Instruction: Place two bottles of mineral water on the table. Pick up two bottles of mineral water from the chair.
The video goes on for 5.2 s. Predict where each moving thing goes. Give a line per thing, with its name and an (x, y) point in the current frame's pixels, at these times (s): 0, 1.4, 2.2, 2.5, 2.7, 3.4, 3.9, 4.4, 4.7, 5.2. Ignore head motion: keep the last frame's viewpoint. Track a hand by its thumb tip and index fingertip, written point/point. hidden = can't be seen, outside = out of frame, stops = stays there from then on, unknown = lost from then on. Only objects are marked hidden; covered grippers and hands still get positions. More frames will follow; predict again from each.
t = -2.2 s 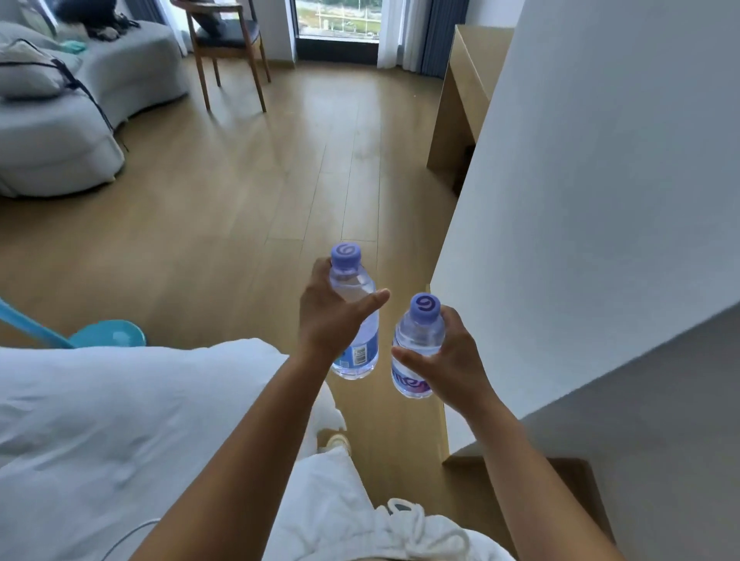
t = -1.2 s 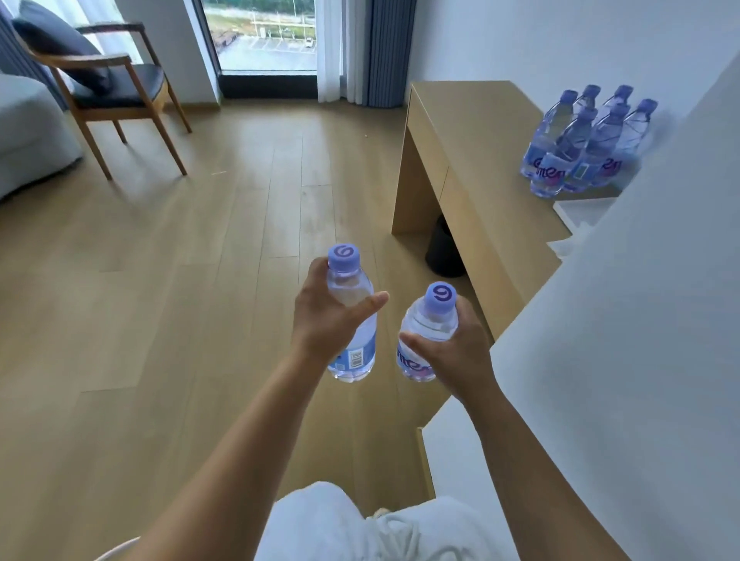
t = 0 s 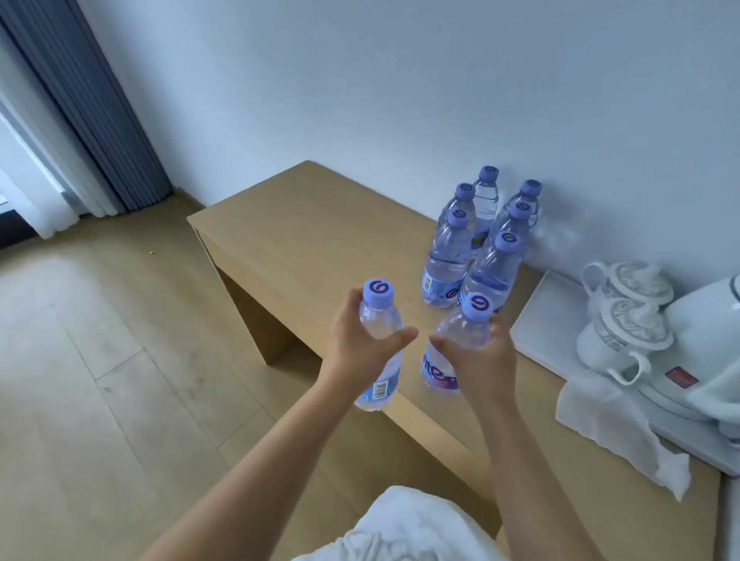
clear water bottle with purple cap: (378, 345) (404, 341) hidden hidden hidden hidden hidden hidden hidden hidden
clear water bottle with purple cap: (458, 341) (441, 350) hidden hidden hidden hidden hidden hidden hidden hidden
left hand: (418, 328)/(386, 307) outside unknown
right hand: (434, 332)/(461, 317) outside unknown

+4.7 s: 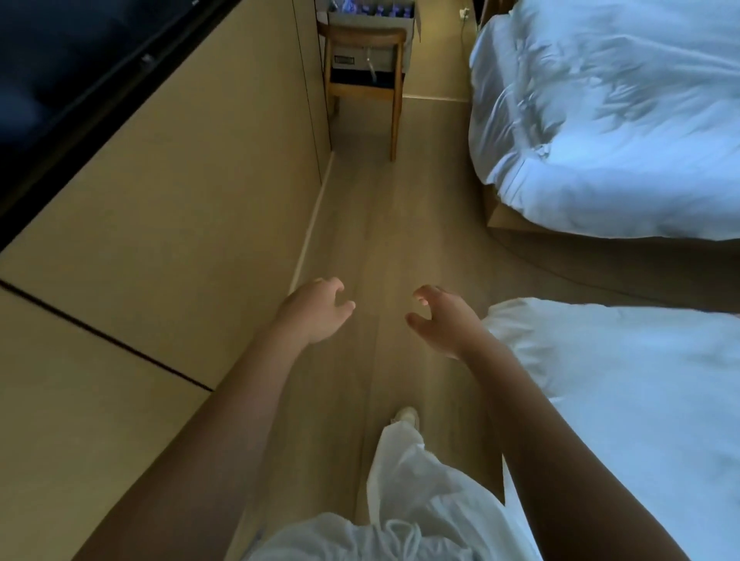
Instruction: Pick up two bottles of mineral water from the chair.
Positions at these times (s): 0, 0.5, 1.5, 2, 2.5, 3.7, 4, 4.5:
clear water bottle with purple cap: (346, 6) (346, 6) (346, 6) (346, 6) (346, 6) outside outside outside
left hand: (353, 299)/(340, 285) (382, 149)/(369, 148) (373, 6)/(366, 7) outside outside outside outside outside
right hand: (406, 312)/(414, 290) (425, 156)/(429, 149) (395, 14)/(398, 15) outside outside outside outside outside

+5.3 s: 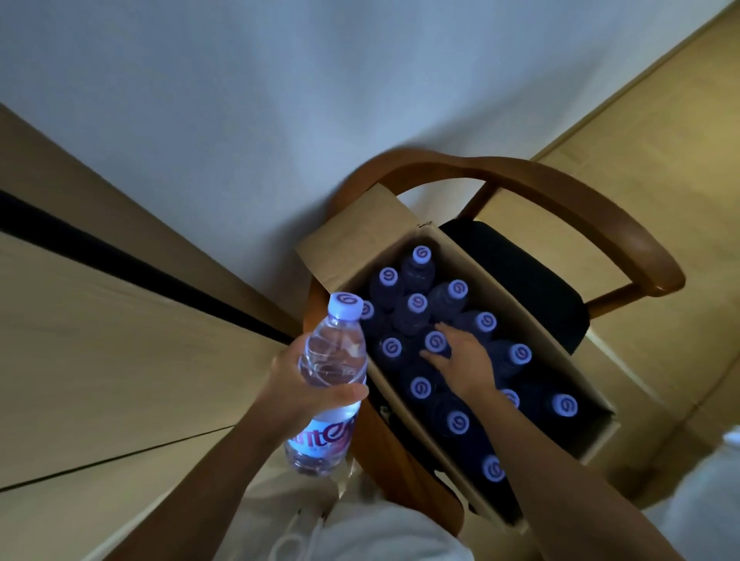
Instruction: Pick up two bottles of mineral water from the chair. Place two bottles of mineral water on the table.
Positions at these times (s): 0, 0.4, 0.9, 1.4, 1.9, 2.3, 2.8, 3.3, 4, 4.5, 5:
clear water bottle with purple cap: (330, 384) (344, 386) (234, 459) outside hidden hidden hidden hidden hidden hidden hidden
clear water bottle with purple cap: (435, 347) (443, 347) (311, 458) outside hidden hidden hidden hidden hidden hidden hidden
left hand: (362, 396)/(347, 351) (380, 396)/(365, 354) (261, 479)/(253, 425) outside unknown
right hand: (423, 349)/(435, 325) (452, 328)/(471, 307) (297, 371)/(289, 374) outside unknown

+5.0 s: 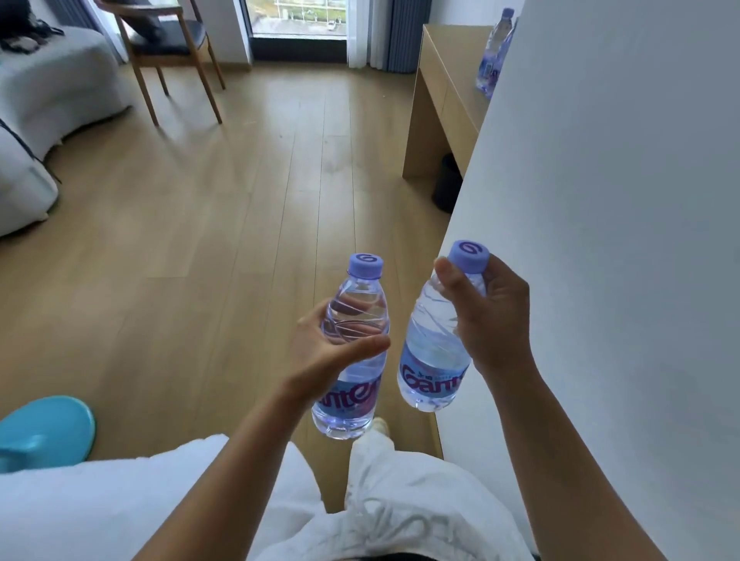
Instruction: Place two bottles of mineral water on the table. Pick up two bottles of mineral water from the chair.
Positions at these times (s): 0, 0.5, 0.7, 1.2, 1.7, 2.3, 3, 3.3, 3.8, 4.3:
clear water bottle with purple cap: (353, 347) (359, 172) (351, 130) (383, 74) (471, 66) (508, 79) (502, 81) (502, 81) hidden hidden
clear water bottle with purple cap: (442, 329) (422, 167) (410, 134) (424, 86) (508, 73) (534, 77) (531, 80) (531, 80) hidden hidden
left hand: (386, 348)/(371, 314) (379, 147)/(370, 142) (367, 104)/(362, 103) (395, 46)/(395, 49) (479, 53)/(483, 41) (512, 68)/(513, 54) (442, 104)/(462, 111) (414, 124)/(439, 135) (358, 225)/(375, 248) (366, 380)/(390, 426)
right hand: (444, 259)/(444, 257) (415, 105)/(419, 105) (405, 72)/(408, 80) (424, 27)/(427, 42) (512, 25)/(516, 38) (534, 34)/(540, 41) (461, 95)/(471, 108) (410, 136)/(418, 153) (327, 242)/(327, 270) (321, 399)/(315, 457)

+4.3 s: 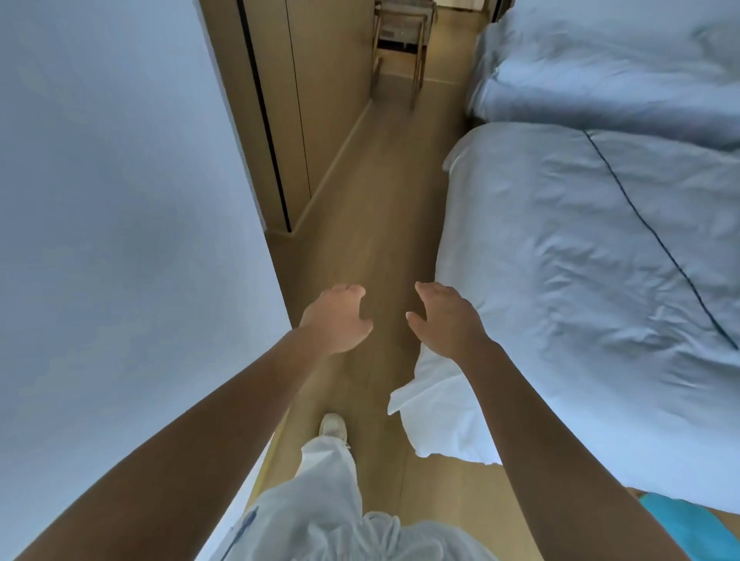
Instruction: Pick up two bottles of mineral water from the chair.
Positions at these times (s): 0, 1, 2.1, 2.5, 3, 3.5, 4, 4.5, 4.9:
left hand: (367, 315)/(361, 284) (390, 125)/(386, 118) (395, 42)/(392, 45) (408, 29)/(405, 30) (414, 12)/(412, 12) outside outside outside outside
right hand: (406, 307)/(415, 279) (406, 136)/(411, 126) (412, 48)/(416, 45) (422, 36)/(426, 33) (428, 18)/(431, 14) (424, 0)/outside outside outside outside

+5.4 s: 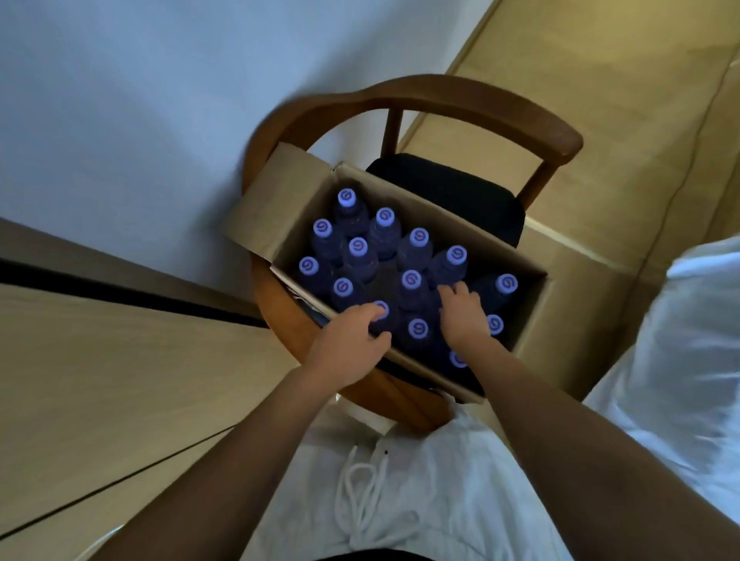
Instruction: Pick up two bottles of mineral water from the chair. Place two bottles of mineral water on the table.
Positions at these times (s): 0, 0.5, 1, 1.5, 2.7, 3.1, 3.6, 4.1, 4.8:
clear water bottle with purple cap: (449, 310) (449, 299) (394, 296) (281, 332) (317, 375) outside outside outside hidden
clear water bottle with purple cap: (410, 291) (410, 291) (412, 288) (413, 285) (381, 353) outside outside hidden hidden
left hand: (388, 327)/(382, 302) (436, 323)/(406, 269) (433, 314)/(394, 264) (313, 331)/(282, 313) (357, 383)/(319, 342) outside outside outside unknown
right hand: (445, 307)/(443, 286) (449, 279)/(452, 260) (399, 241)/(389, 209) (388, 287)/(402, 268) (336, 296)/(368, 313) outside unknown

